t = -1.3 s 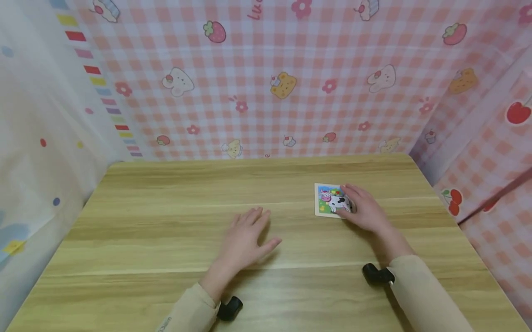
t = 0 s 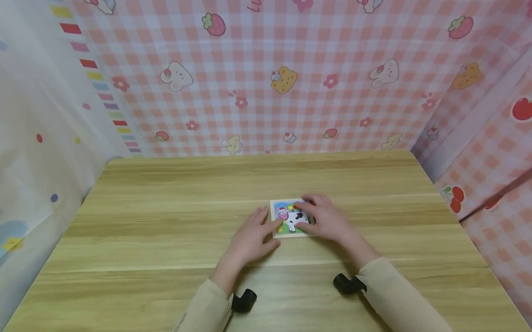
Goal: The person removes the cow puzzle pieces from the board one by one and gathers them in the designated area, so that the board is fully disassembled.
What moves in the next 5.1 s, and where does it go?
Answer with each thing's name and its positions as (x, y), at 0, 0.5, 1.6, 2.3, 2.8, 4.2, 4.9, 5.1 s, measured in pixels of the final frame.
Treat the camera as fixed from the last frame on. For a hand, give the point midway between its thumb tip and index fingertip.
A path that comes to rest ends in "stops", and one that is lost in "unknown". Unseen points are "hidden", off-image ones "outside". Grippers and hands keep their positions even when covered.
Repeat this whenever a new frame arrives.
wooden cow puzzle board: (292, 219) (282, 222) (281, 223) (281, 223) (281, 223) hidden (281, 223) (281, 224)
blue puzzle piece with cow's head top: (280, 208) (269, 212) stops
blue puzzle piece with yellow and red spots: (291, 207) (281, 211) stops
green puzzle piece with pink cow snout: (281, 218) (270, 221) stops
right hand: (292, 212) (283, 215) (275, 207) (265, 210) (262, 210) (262, 212) (263, 206) (264, 206)

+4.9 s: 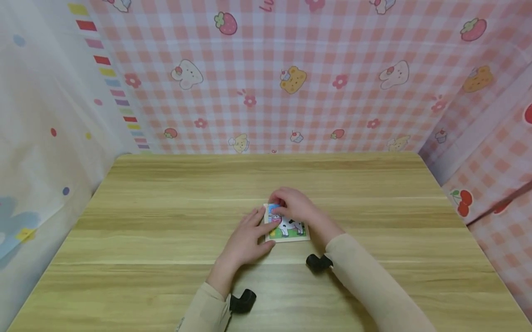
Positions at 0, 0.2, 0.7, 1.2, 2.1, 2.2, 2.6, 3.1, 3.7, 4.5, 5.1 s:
blue puzzle piece with cow's head top: (274, 210) (275, 210) (279, 206) (314, 209) (345, 203) stops
left hand: (275, 228) (275, 228) (275, 228) (274, 224) (271, 215) (271, 215) unknown
right hand: (269, 205) (270, 205) (273, 202) (309, 203) (336, 197) (337, 196) (336, 195) (339, 191) (317, 194) (285, 207) (277, 209)

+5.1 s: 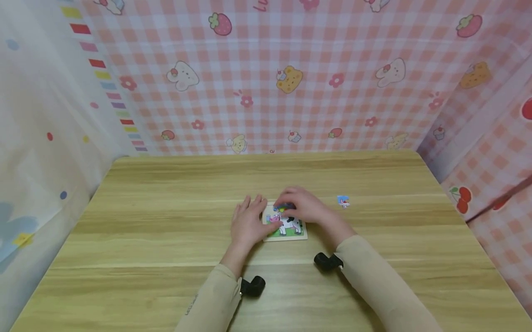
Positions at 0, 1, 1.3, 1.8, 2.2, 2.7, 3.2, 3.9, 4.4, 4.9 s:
blue puzzle piece with yellow and red spots: (283, 208) (283, 208) (282, 207) (282, 208) (282, 207) (282, 207) (290, 207) (336, 204) (359, 201) (358, 199)
right hand: (275, 209) (274, 210) (275, 209) (276, 205) (277, 205) (277, 205) (287, 202) (330, 200) (352, 197) (351, 195)

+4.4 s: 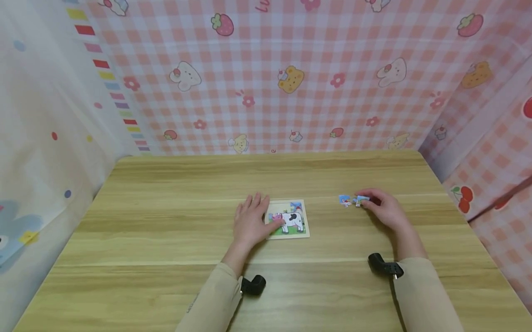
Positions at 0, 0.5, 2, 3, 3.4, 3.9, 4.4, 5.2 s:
left hand: (274, 205) (281, 217) (284, 225) (284, 224) unknown
right hand: (353, 196) (353, 194) (327, 194) (293, 207) (291, 209) (291, 210) (290, 209) (290, 203)

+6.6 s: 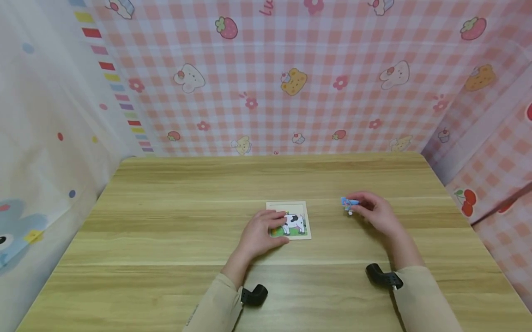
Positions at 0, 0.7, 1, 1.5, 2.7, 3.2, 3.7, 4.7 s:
blue puzzle piece with pink-roofed house: (351, 206) (378, 205) (379, 204) (378, 204) hidden (379, 205) stops
right hand: (344, 201) (369, 199) (372, 198) (371, 198) (356, 194) (327, 197) (295, 209) (273, 215)

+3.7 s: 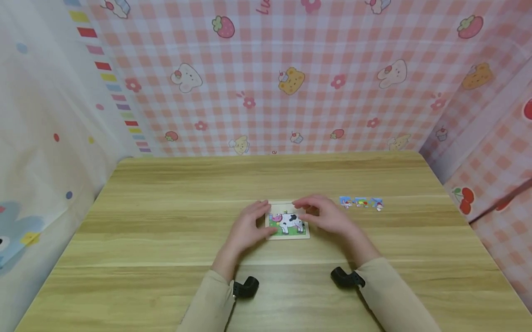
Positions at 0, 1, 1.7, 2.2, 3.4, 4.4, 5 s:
green puzzle piece with pink cow snout: (276, 219) (274, 219) (275, 218) (275, 218) (278, 218) (341, 218) (350, 214)
right hand: (294, 209) (272, 215) (272, 215) (272, 215) (276, 212) (335, 212) (346, 209)

